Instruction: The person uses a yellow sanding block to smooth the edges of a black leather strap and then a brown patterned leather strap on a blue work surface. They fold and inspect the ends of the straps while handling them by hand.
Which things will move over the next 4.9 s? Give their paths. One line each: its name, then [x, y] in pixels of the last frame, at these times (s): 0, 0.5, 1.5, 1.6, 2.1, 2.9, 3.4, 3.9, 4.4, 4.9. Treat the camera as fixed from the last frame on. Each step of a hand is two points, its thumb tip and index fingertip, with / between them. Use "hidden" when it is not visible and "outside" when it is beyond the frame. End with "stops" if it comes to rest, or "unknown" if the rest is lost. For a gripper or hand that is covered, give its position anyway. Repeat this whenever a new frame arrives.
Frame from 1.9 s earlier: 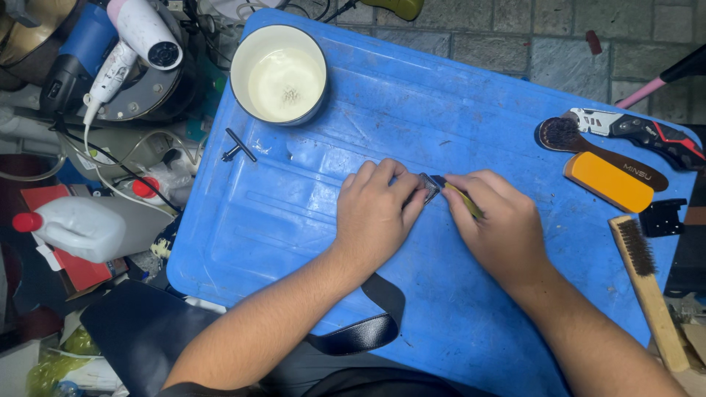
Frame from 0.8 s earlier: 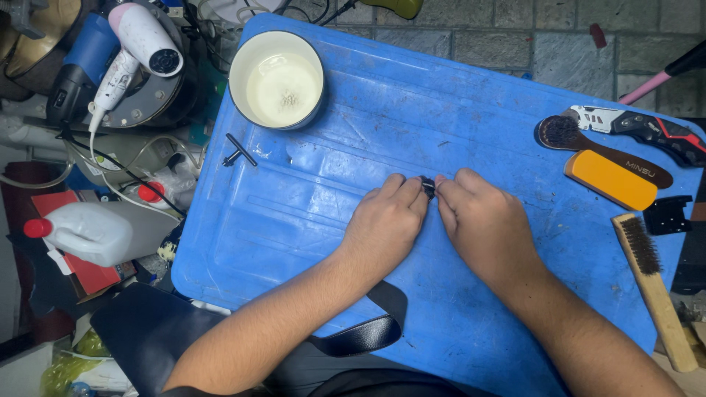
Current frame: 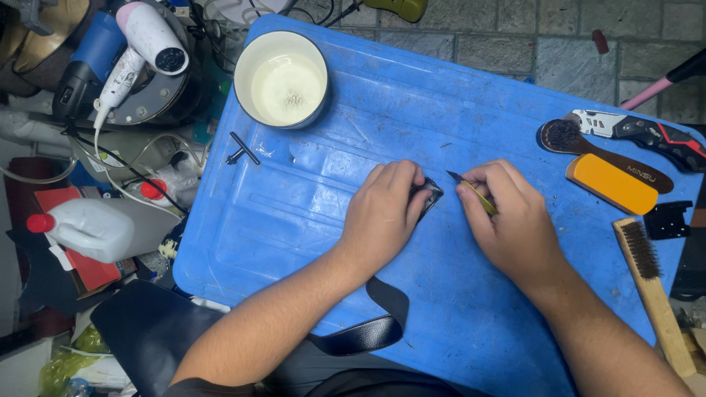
black leather strap: [382, 329] [389, 314] [394, 314] [395, 314] [397, 326] [398, 312] [406, 313] [406, 308] [437, 284] [418, 298]
small yellow-handled blade: [477, 194] [470, 197] [457, 204] [452, 204] [453, 195] [465, 178] [491, 169] [499, 175] [471, 221] [440, 293]
left hand: [429, 195]/[416, 182] [428, 188]/[406, 169] [426, 190]/[406, 179] [423, 187]/[402, 181] [437, 198]/[404, 203] [436, 189]/[420, 169] [442, 193]/[429, 173] [427, 179]/[424, 168] [400, 159]/[391, 157] [398, 158]/[395, 153]
right hand: [461, 190]/[469, 182] [455, 199]/[449, 174] [441, 206]/[434, 183] [437, 205]/[431, 183] [442, 194]/[434, 183] [453, 188]/[443, 177] [465, 180]/[473, 162] [462, 181]/[464, 171] [441, 249]/[437, 218] [413, 290]/[434, 267]

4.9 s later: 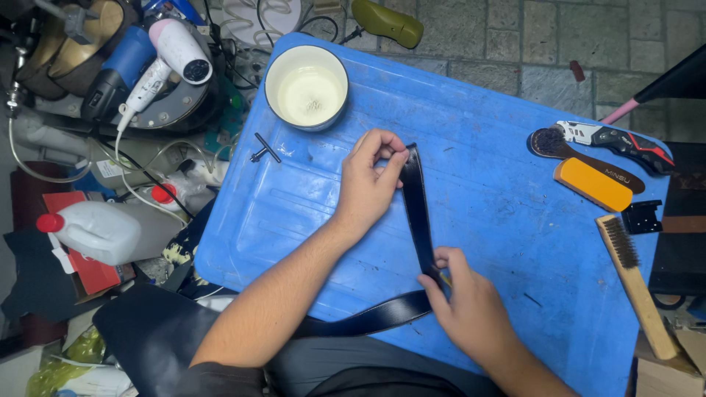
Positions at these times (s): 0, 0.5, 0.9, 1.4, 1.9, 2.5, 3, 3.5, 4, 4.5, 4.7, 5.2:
black leather strap: [424, 281] [509, 281] [491, 278] [461, 267] [453, 269] [452, 269] [453, 271] [445, 264] [465, 284] [479, 274] [436, 258] [386, 202]
small yellow-handled blade: [443, 278] [537, 273] [513, 251] [419, 168] [387, 151] hidden hidden [454, 194] [483, 208] [526, 184] [563, 178] [642, 61]
left hand: [405, 154]/[403, 149] [386, 157]/[380, 154] [381, 172]/[372, 158] [418, 215]/[379, 163] [412, 217]/[377, 159] [413, 218]/[378, 162] [410, 216]/[378, 162] [386, 190]/[371, 159] [423, 197]/[409, 199] [495, 294]/[492, 241] [402, 294]/[414, 303] [143, 233]/[150, 240]
right hand: [418, 275]/[437, 254] [521, 324]/[492, 301] [489, 273]/[492, 237] [423, 176]/[428, 170] [388, 155]/[394, 151] [382, 158]/[394, 162] [382, 161]/[395, 165] [445, 196]/[449, 190] [467, 209]/[444, 203] [496, 180]/[504, 174] [533, 165]/[541, 160] [615, 47]/[623, 56]

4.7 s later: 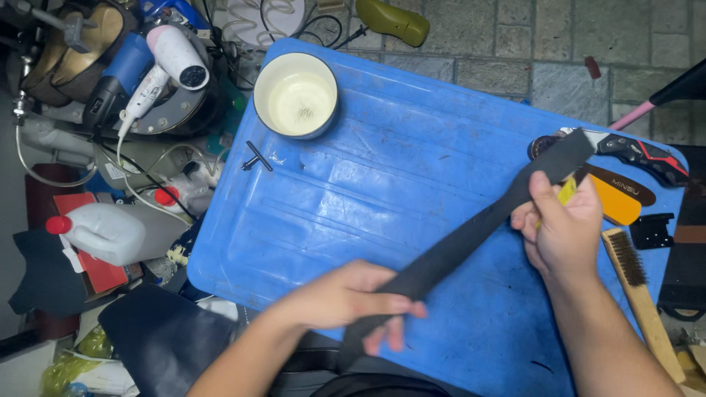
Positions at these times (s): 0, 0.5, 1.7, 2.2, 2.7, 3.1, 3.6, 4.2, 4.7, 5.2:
black leather strap: [430, 270] [382, 211] [443, 180] [443, 196] [432, 201] [462, 207] [408, 282] stops
brown patterned leather strap: [692, 234] [692, 234] [692, 234] outside outside outside outside [701, 298] [491, 270] [539, 334]
small yellow-handled blade: [569, 189] [656, 66] hidden hidden hidden hidden outside [670, 283] [645, 275] [615, 264]
left hand: [399, 304]/[412, 313] [150, 236]/[156, 243] [411, 185]/[410, 173] [413, 221]/[417, 211] [399, 224]/[403, 213] [424, 225]/[432, 218] [577, 301]/[582, 256] [453, 244]/[462, 233] [189, 182]/[179, 174] [513, 369]/[505, 248]
right hand: [538, 175]/[546, 169] [627, 52]/[636, 61] outside/[700, 203] [638, 201]/[665, 180] [642, 189]/[662, 176] outside outside [623, 274]/[648, 237] outside [610, 237]/[616, 217]

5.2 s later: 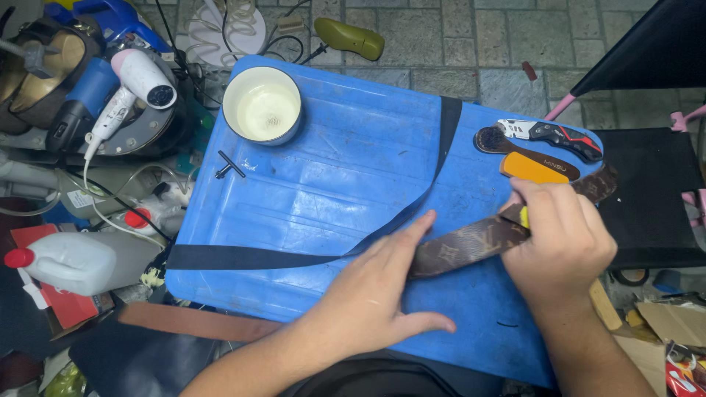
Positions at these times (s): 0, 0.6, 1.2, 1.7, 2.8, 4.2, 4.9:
brown patterned leather strap: [436, 256] [358, 242] [307, 289] [363, 310] [382, 231] [375, 264] [372, 261]
small yellow-handled blade: [521, 216] [513, 227] [472, 212] [512, 172] [513, 191] [467, 208] [469, 208]
left hand: [448, 313]/[430, 211] [259, 237]/[256, 226] [354, 233]/[361, 239] [383, 291]/[377, 285] [405, 245]/[404, 222] [423, 191]/[424, 180] [416, 185]/[418, 178]
right hand: [516, 195]/[515, 177] [497, 235]/[486, 214] [448, 242]/[450, 225] [483, 178]/[486, 179] [513, 168]/[500, 146] [442, 203]/[441, 184] [445, 198]/[449, 189]

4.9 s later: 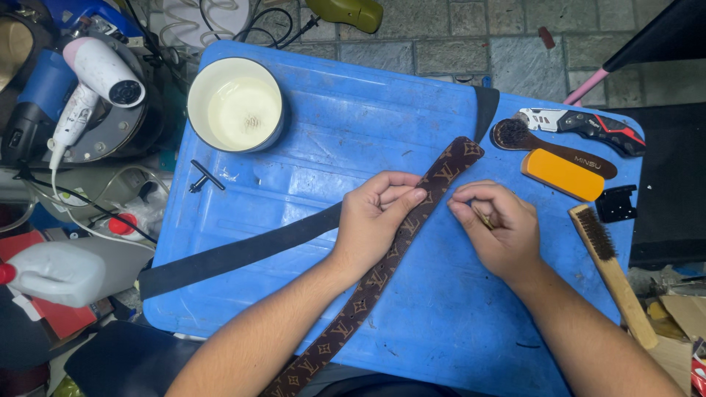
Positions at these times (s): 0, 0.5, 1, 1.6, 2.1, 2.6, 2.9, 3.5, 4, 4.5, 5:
brown patterned leather strap: [373, 285] [383, 270] [382, 271] [381, 271] [386, 271] [393, 281] [391, 277] [393, 294] [386, 273] [390, 268] [382, 275]
small yellow-handled blade: [483, 218] [497, 192] [501, 193] [495, 196] [497, 200] [498, 207] [501, 209] [504, 210] [474, 202] [451, 222] [441, 238]
left hand: [421, 193]/[423, 183] [409, 178]/[413, 165] [426, 203]/[420, 181] [427, 205]/[421, 183] [421, 204]/[430, 191] [419, 214]/[435, 181] [419, 216]/[431, 185] [447, 253]/[430, 207] [412, 203]/[422, 180] [419, 197]/[421, 192] [407, 182]/[412, 184]
right hand: [454, 206]/[459, 196] [464, 191]/[465, 193] [468, 189]/[467, 191] [468, 196]/[466, 195] [461, 204]/[470, 201] [458, 210]/[470, 207] [460, 210]/[474, 208] [464, 204]/[480, 201] [474, 210]/[465, 190] [437, 232]/[440, 204] [433, 249]/[428, 221]

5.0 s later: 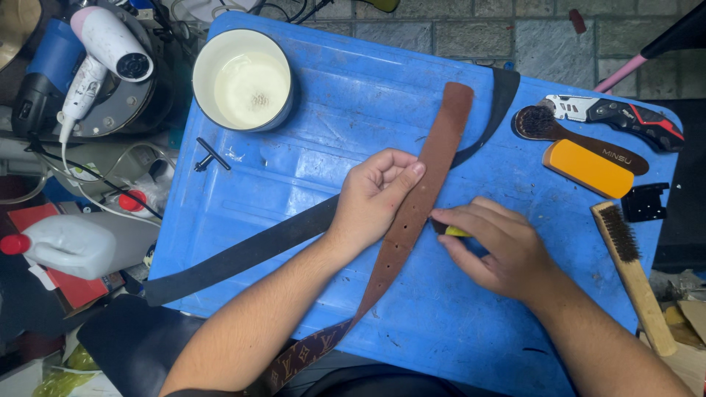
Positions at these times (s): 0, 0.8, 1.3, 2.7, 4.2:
small yellow-handled blade: [452, 229] [459, 225] [450, 228] [421, 263] [444, 232]
left hand: [419, 169]/[425, 171] [418, 169]/[421, 171] [416, 168]/[419, 173] [386, 140]/[398, 149] [403, 153]/[410, 158]
right hand: [443, 241]/[439, 212] [442, 230]/[443, 208] [435, 232]/[435, 208] [415, 275]/[413, 250] [436, 239]/[438, 220]

